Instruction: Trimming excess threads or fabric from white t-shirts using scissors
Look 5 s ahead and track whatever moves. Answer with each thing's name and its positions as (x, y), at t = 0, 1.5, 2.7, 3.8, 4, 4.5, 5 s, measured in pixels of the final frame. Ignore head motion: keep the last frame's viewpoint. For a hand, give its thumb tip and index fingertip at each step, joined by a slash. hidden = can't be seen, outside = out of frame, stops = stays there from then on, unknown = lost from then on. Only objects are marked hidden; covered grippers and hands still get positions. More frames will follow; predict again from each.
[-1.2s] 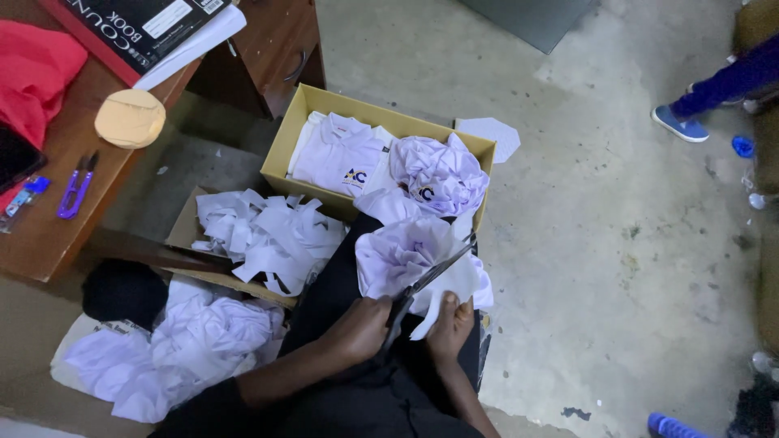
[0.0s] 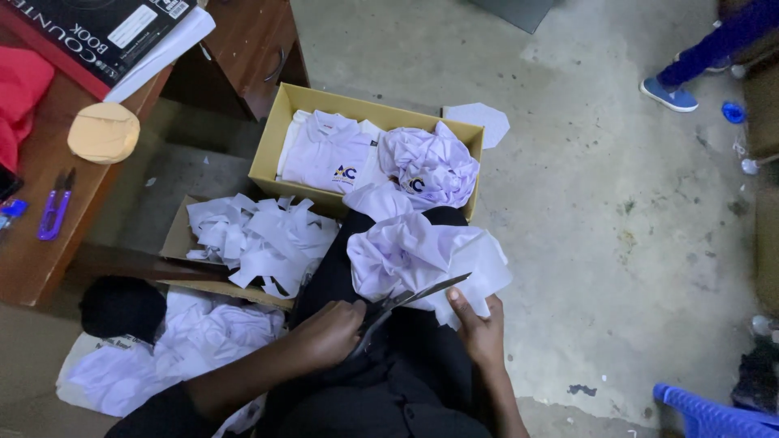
large black-handled scissors: (396, 303) (391, 313) (386, 301) (388, 314) (391, 307) (412, 235) (165, 320)
white t-shirt: (404, 249) (412, 255) (412, 253) (405, 252) (406, 252) (416, 250) (266, 319)
white backing sheet scrap: (475, 277) (484, 287) (465, 327) (424, 333) (418, 331) (448, 309) (463, 303)
left hand: (371, 340)/(365, 325) (363, 338)/(354, 330) (342, 318)/(350, 311) (350, 343)/(346, 339) (353, 340)/(346, 336) (415, 272)/(395, 240) (209, 332)/(204, 304)
right hand: (453, 292)/(451, 296) (465, 296)/(471, 307) (455, 300)/(453, 295) (437, 312)/(436, 288) (425, 313)/(421, 292) (456, 290)/(457, 287) (470, 284)/(471, 278)

